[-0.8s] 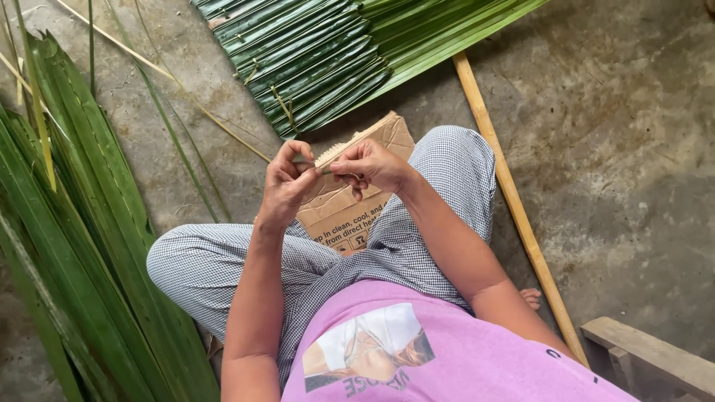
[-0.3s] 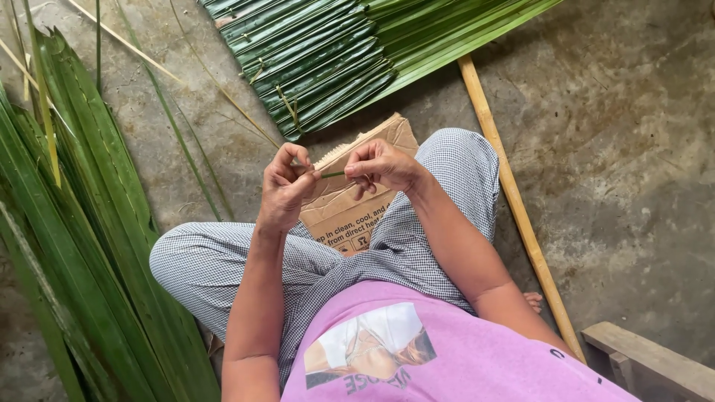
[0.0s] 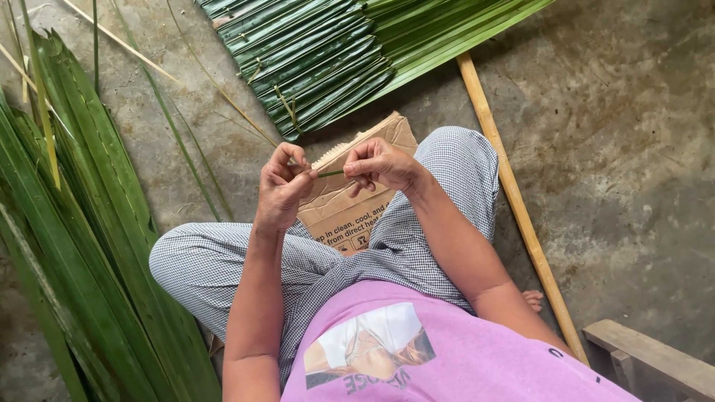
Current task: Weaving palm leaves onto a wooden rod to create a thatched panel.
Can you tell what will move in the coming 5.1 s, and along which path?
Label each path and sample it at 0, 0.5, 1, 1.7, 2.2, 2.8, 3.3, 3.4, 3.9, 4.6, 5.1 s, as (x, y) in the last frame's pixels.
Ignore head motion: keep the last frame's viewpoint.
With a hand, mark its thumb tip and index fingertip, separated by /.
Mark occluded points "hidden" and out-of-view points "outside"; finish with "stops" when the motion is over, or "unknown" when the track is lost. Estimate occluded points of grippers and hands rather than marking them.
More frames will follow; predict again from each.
long thin green and tan palm strip: (251, 123) (266, 149) (244, 149) (324, 159) (343, 127) (311, 181) (358, 136) (345, 126) (353, 148) (356, 130) (388, 122)
left hand: (317, 174)/(302, 162) (330, 169)/(330, 148) (316, 154)/(303, 152) (412, 172)/(417, 155) (377, 175)/(345, 106) (391, 155)/(383, 140) (375, 188)/(343, 119) (340, 184)/(299, 116) (346, 151)/(344, 133) (283, 129)/(270, 136) (282, 123)/(280, 111)
right hand: (346, 168)/(348, 172) (346, 156)/(335, 149) (390, 156)/(387, 171) (300, 177)/(309, 117) (406, 109)/(367, 101) (340, 189)/(321, 129) (374, 122)/(343, 119) (409, 107)/(375, 99) (375, 183)/(327, 115) (470, 111)/(414, 66) (433, 102)/(392, 85)

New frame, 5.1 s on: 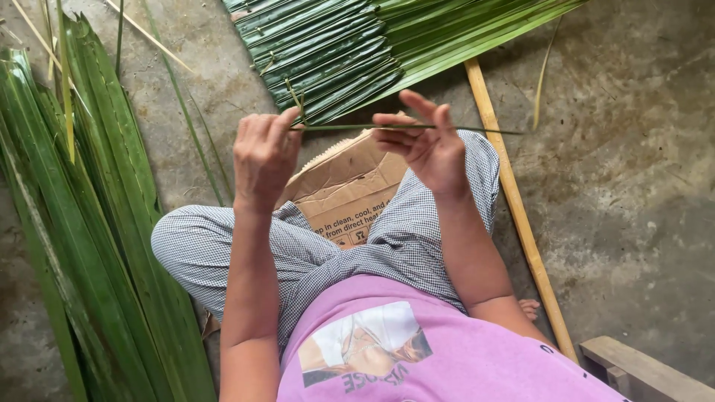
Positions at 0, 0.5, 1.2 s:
long thin green and tan palm strip: (402, 126) (471, 83) (582, 69)
left hand: (298, 122)/(297, 110) (284, 130)/(276, 115) (318, 165)/(322, 176)
right hand: (448, 109)/(408, 90) (519, 95)/(506, 65) (677, 62)/outside

